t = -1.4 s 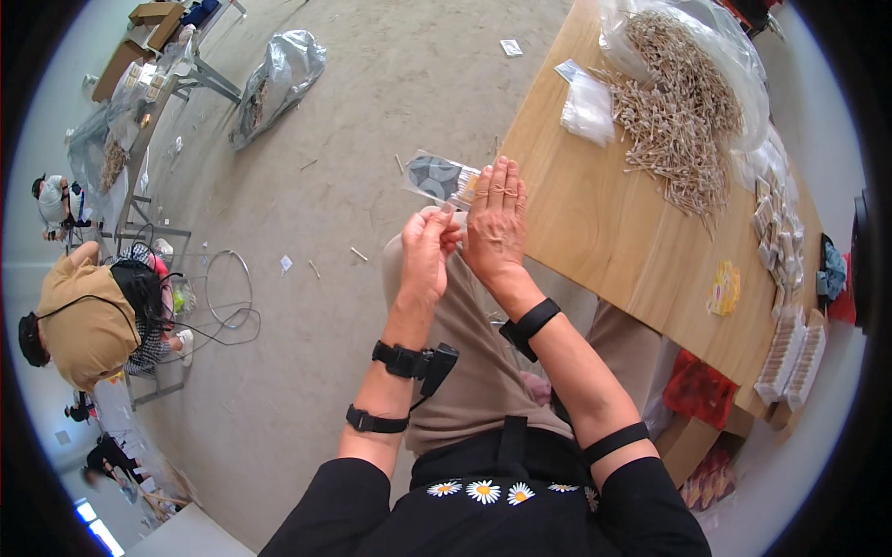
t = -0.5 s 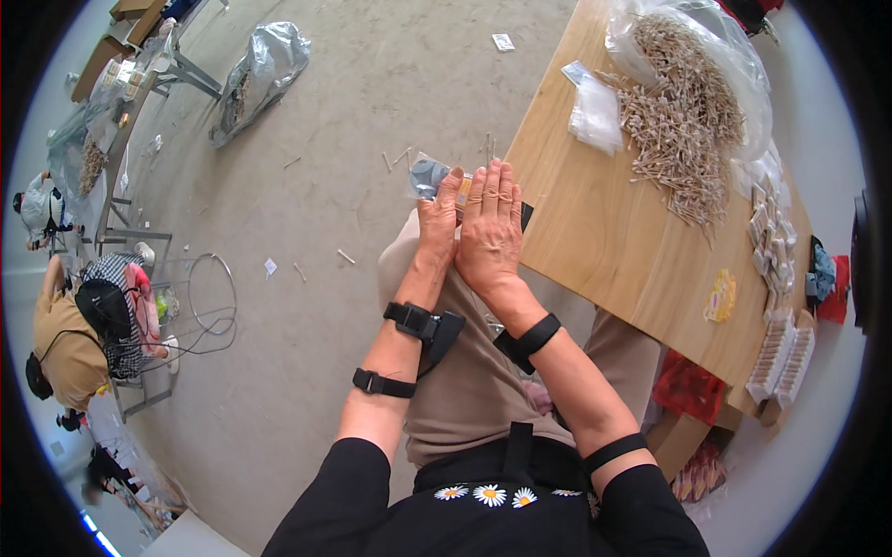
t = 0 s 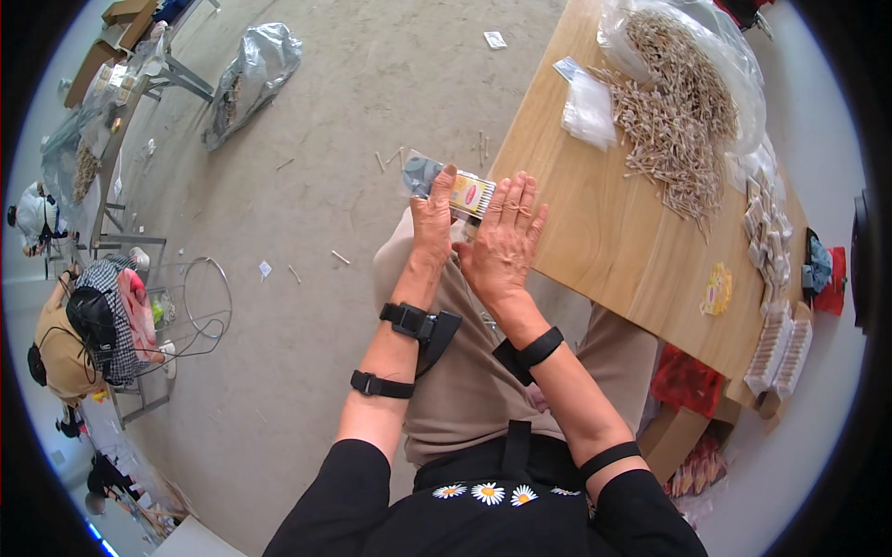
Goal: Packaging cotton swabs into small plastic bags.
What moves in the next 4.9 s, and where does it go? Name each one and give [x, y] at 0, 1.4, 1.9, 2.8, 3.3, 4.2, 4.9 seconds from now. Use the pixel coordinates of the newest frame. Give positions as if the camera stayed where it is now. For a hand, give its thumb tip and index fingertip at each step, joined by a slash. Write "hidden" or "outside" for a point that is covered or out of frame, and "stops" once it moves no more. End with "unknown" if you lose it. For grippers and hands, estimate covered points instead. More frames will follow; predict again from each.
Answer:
left hand: [450, 166]/[452, 173] [523, 249]/[515, 232] [596, 266]/[607, 229] [562, 283]/[586, 254] [581, 301]/[607, 235] [585, 299]/[610, 235] [580, 294]/[601, 233]

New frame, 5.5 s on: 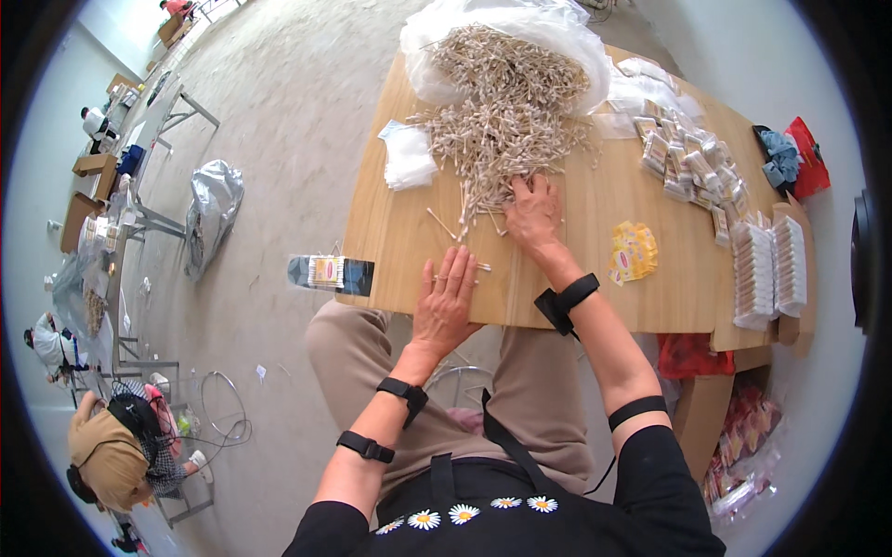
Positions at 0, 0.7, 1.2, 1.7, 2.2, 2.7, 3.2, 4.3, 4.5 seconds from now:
right hand: [511, 202]/[520, 182] [509, 205]/[506, 207] [489, 222]/[489, 216] [503, 230]/[503, 226] [503, 229]/[502, 230] [489, 248]/[489, 246] [494, 216]/[502, 216] [485, 198]/[492, 194] [489, 212]/[494, 209]

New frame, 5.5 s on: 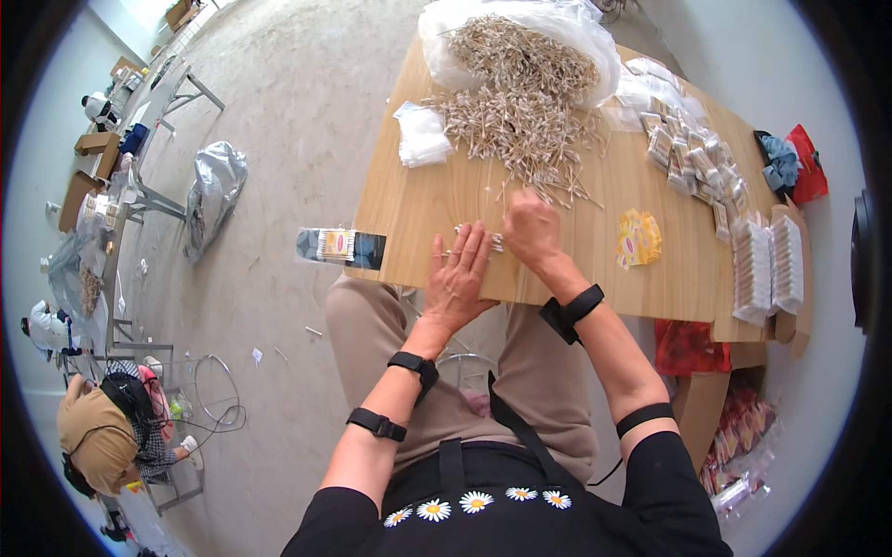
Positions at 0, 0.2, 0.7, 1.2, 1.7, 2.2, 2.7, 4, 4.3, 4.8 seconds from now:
left hand: [497, 301]/[489, 235] [499, 301]/[490, 233] [498, 300]/[490, 234] [499, 297]/[491, 232] [498, 299]/[491, 233] [499, 299]/[490, 234] [498, 298]/[489, 233] [493, 306]/[486, 233] [477, 315]/[484, 229] [476, 303]/[476, 237]
right hand: [512, 218]/[514, 210] [498, 228]/[499, 224] [499, 191]/[509, 191] [501, 225]/[500, 225] [495, 220]/[496, 220] [544, 189]/[544, 185] [529, 203]/[528, 202] [499, 227]/[497, 222] [498, 285]/[517, 228] [475, 305]/[487, 237]

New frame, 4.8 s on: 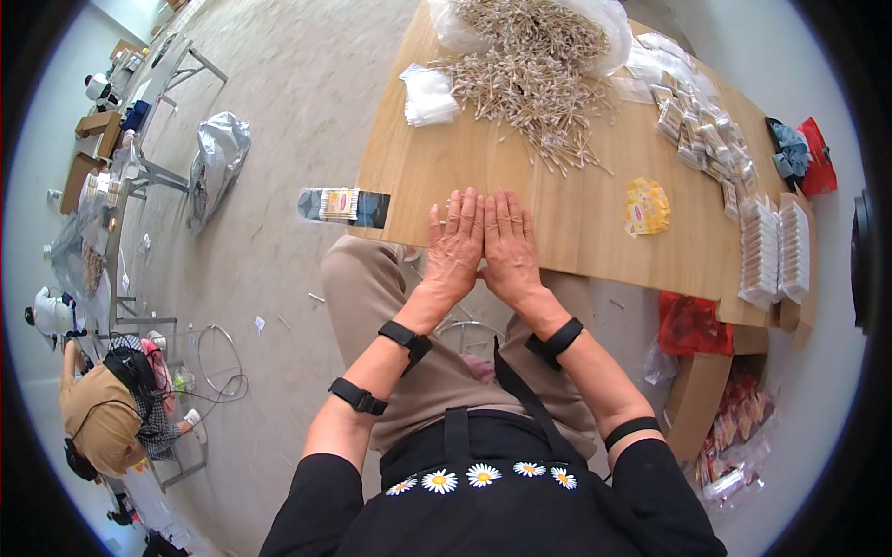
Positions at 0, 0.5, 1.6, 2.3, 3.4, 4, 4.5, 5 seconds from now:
small bunch of wooden cotton swabs: [481, 213] [472, 215] [459, 212] stops
left hand: [481, 268]/[481, 199] [455, 202]/[443, 170] [437, 233]/[439, 226] [435, 225]/[438, 216] [436, 220]/[438, 209] [436, 223]/[442, 211] [437, 219]/[443, 201] [440, 226]/[444, 211]

